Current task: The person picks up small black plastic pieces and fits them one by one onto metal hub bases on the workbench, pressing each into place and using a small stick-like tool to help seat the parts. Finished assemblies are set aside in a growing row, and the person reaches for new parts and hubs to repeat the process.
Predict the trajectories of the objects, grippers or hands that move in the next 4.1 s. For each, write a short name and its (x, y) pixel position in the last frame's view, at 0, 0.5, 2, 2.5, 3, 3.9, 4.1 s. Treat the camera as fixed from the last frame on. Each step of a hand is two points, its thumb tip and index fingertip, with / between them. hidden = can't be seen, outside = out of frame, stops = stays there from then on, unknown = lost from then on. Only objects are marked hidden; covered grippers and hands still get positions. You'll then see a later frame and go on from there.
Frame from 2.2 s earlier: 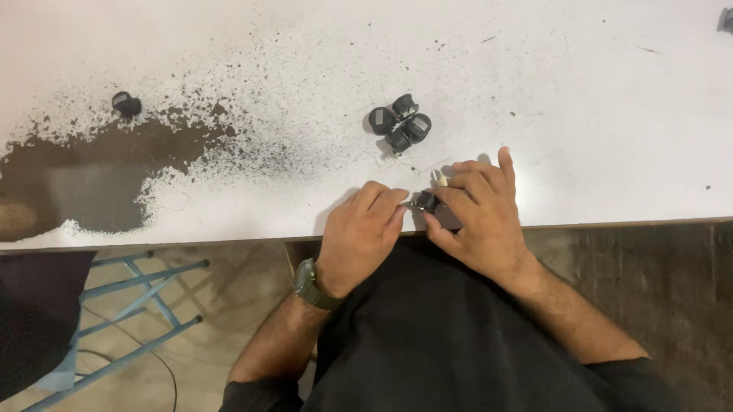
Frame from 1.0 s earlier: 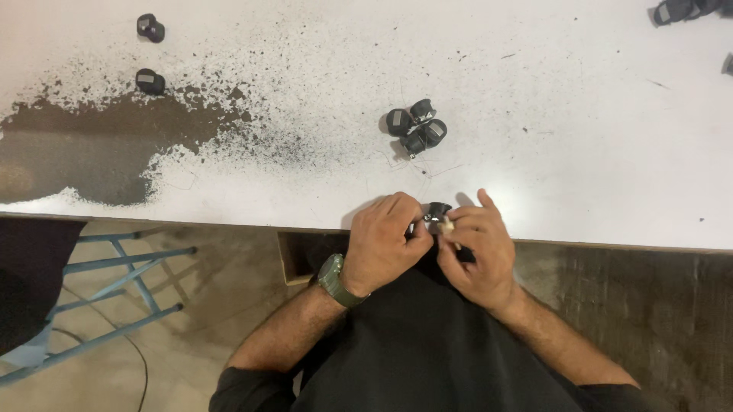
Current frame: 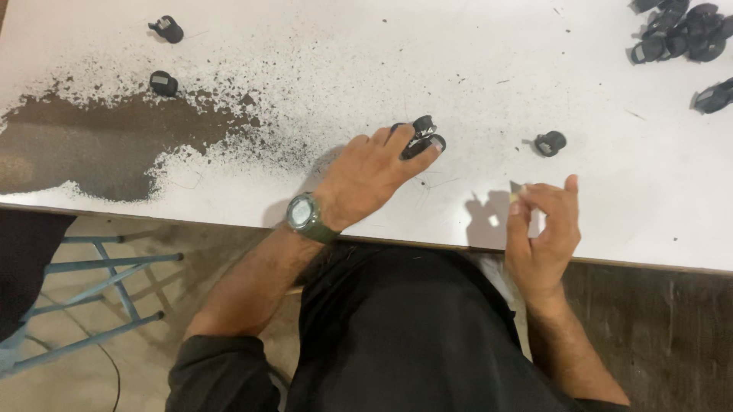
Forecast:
small blade tool with taped handle: (517, 195) (452, 202) (452, 248) (448, 250) (453, 224) (449, 204) (451, 203)
black plastic bobbin piece: (412, 147) (432, 217) stops
left hand: (398, 167)/(431, 146) (420, 228)/(433, 202) (424, 230)/(426, 223) (417, 231)/(420, 223) (413, 222)/(411, 209) (425, 226)/(425, 218) (416, 220)/(413, 213)
right hand: (520, 205)/(523, 196) (434, 238)/(443, 211) (440, 241)/(446, 234) (436, 240)/(442, 241) (449, 234)/(442, 230) (431, 237)/(440, 215) (432, 235)/(440, 215)

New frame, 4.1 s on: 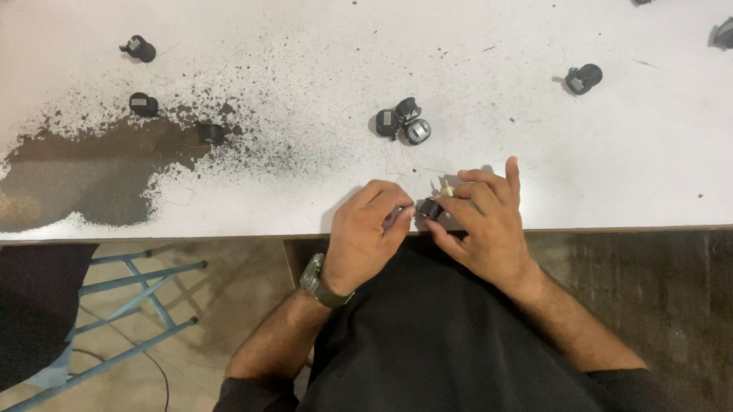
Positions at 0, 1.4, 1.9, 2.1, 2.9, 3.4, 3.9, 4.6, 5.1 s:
small blade tool with taped handle: (448, 189) (538, 165) (470, 184) (443, 184) (462, 183) (488, 208) (456, 234) stops
black plastic bobbin piece: (429, 208) (570, 95) stops
black plastic bobbin piece: (408, 110) (408, 110) (398, 178) (423, 203) (442, 202) (435, 204) stops
left hand: (411, 211)/(408, 205) (418, 154)/(413, 124) (406, 191)/(407, 166) (437, 210)/(425, 177) (427, 221)/(428, 211) (432, 223)/(424, 206) (422, 222)/(425, 214) (421, 216)/(420, 213) (416, 221)/(418, 215)
right hand: (432, 224)/(438, 203) (540, 178)/(542, 172) (467, 209)/(460, 195) (434, 223)/(436, 191) (443, 218)/(453, 191) (474, 226)/(480, 221) (446, 229)/(450, 220) (443, 231)/(448, 228) (442, 222)/(441, 219)

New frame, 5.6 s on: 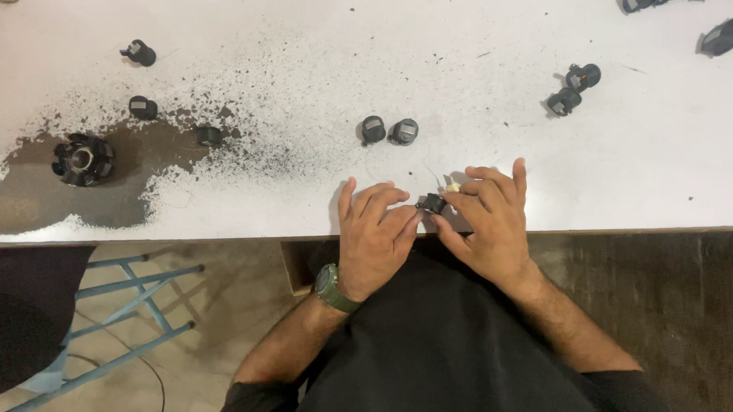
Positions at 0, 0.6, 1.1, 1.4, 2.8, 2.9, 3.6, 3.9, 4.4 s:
small blade tool with taped handle: (452, 187) (450, 193) (452, 215) (449, 240) (450, 194) (451, 192) (453, 237) stops
black plastic bobbin piece: (432, 204) (433, 212) (434, 208) (433, 212) (548, 108) stops
black plastic bobbin piece: (404, 132) (404, 132) (404, 132) (404, 132) (432, 209) stops
right hand: (438, 218)/(444, 195) (435, 226)/(443, 206) (441, 230)/(446, 219) (439, 234)/(443, 225) (433, 227)/(445, 202) (433, 227)/(447, 202) (439, 229)/(444, 225) stops

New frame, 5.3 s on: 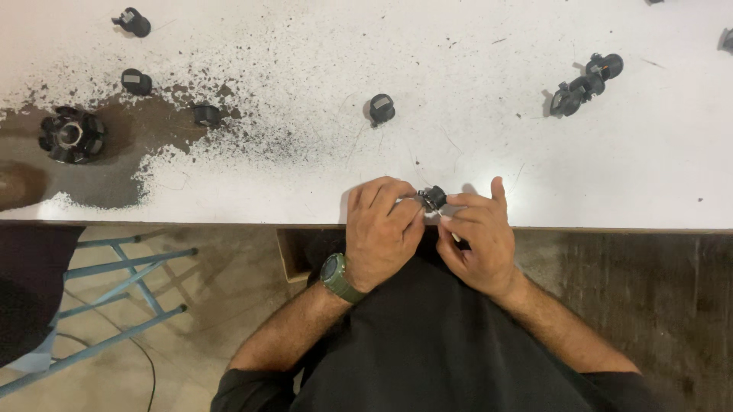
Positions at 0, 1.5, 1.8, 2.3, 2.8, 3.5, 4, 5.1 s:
small blade tool with taped handle: (456, 237) (455, 183) (453, 184) (453, 184) (462, 231) (502, 162) (460, 162) (457, 228)
black plastic bobbin piece: (432, 199) (439, 202) (433, 200) (435, 201) (443, 204) (552, 111) stops
black plastic bobbin piece: (381, 109) (381, 109) (381, 109) (381, 109) (381, 109) (384, 103) (434, 180) (435, 193)
left hand: (420, 210)/(417, 207) (425, 205)/(425, 199) (411, 213)/(414, 206) (414, 208)/(407, 201) (426, 215)/(416, 213) (400, 115)/(383, 96) (424, 193)/(435, 150) (421, 210)/(424, 203)
right hand: (444, 224)/(446, 223) (435, 215)/(444, 191) (434, 216)/(444, 195) (435, 217)/(444, 194) (448, 224)/(454, 214) (505, 182)/(495, 170) (442, 198)/(449, 176) (446, 222)/(448, 211)

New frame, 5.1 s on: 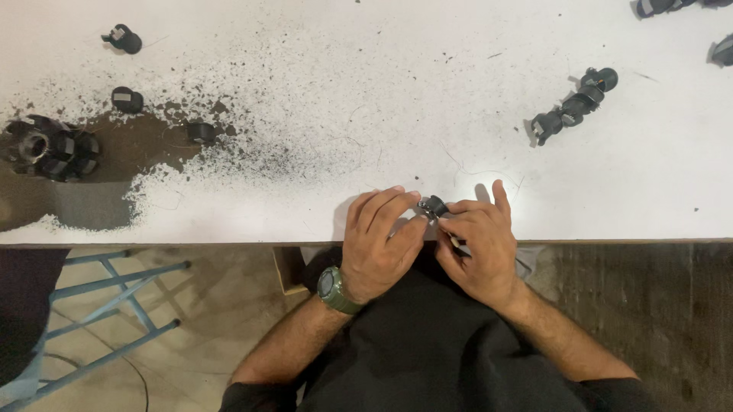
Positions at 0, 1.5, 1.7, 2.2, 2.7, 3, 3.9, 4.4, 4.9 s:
small blade tool with taped handle: (455, 240) (465, 206) (454, 183) (450, 192) (447, 191) (458, 192) (450, 240) (460, 241) (465, 184)
black plastic bobbin piece: (433, 207) (436, 202) (436, 203) (434, 210) (431, 214) (433, 213) (431, 213) (438, 205) (526, 127)
left hand: (418, 223)/(421, 216) (413, 217)/(412, 177) (421, 213)/(423, 194) (413, 219)/(414, 212) (415, 215)/(410, 210) (420, 219)/(408, 217) (414, 224)/(406, 222) (416, 226)/(410, 222) (146, 9)/outside
right hand: (443, 234)/(445, 224) (459, 215)/(449, 207) (437, 218)/(445, 190) (431, 226)/(442, 202) (434, 227)/(439, 202) (441, 225)/(447, 205) (441, 233)/(444, 225) (450, 223)/(446, 217) (472, 193)/(476, 175)

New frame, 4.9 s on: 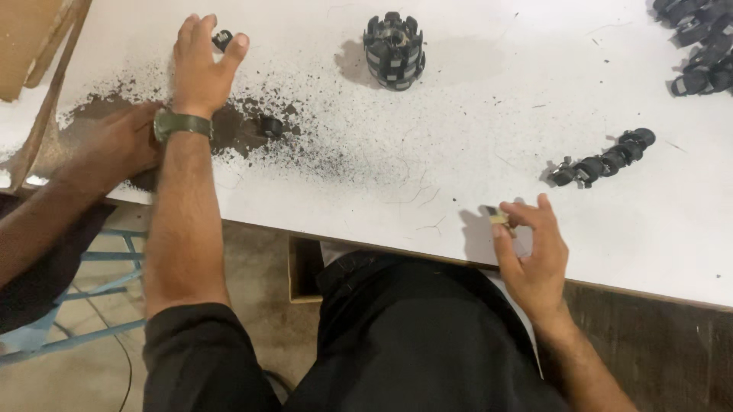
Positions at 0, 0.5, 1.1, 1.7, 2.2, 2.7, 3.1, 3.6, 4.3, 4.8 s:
small blade tool with taped handle: (497, 217) (497, 220) (525, 228) (481, 224) (475, 229) (482, 225) (482, 271) (486, 273) (479, 273) (478, 273)
black plastic bobbin piece: (222, 41) (378, 132) (449, 159) stops
black plastic bobbin piece: (270, 127) (336, 165) (410, 208) (450, 240) (459, 242) (460, 236) (469, 242) (469, 242) (463, 241) (464, 239)
left hand: (254, 26)/(218, 3) (404, 177)/(390, 132) (420, 206)/(393, 197) (439, 252)/(446, 233) (471, 255)/(466, 229) (448, 269)/(444, 246) (457, 256)/(453, 240) (458, 259)/(457, 246) (451, 254)/(452, 249) (445, 248)/(444, 243)
right hand: (502, 227)/(508, 211) (500, 230)/(506, 213) (527, 237)/(537, 223) (465, 263)/(472, 234) (459, 260)/(468, 236) (454, 257)/(475, 232) (473, 268)/(484, 257) (473, 264)/(483, 257) (466, 265)/(475, 258) (467, 264)/(474, 260)

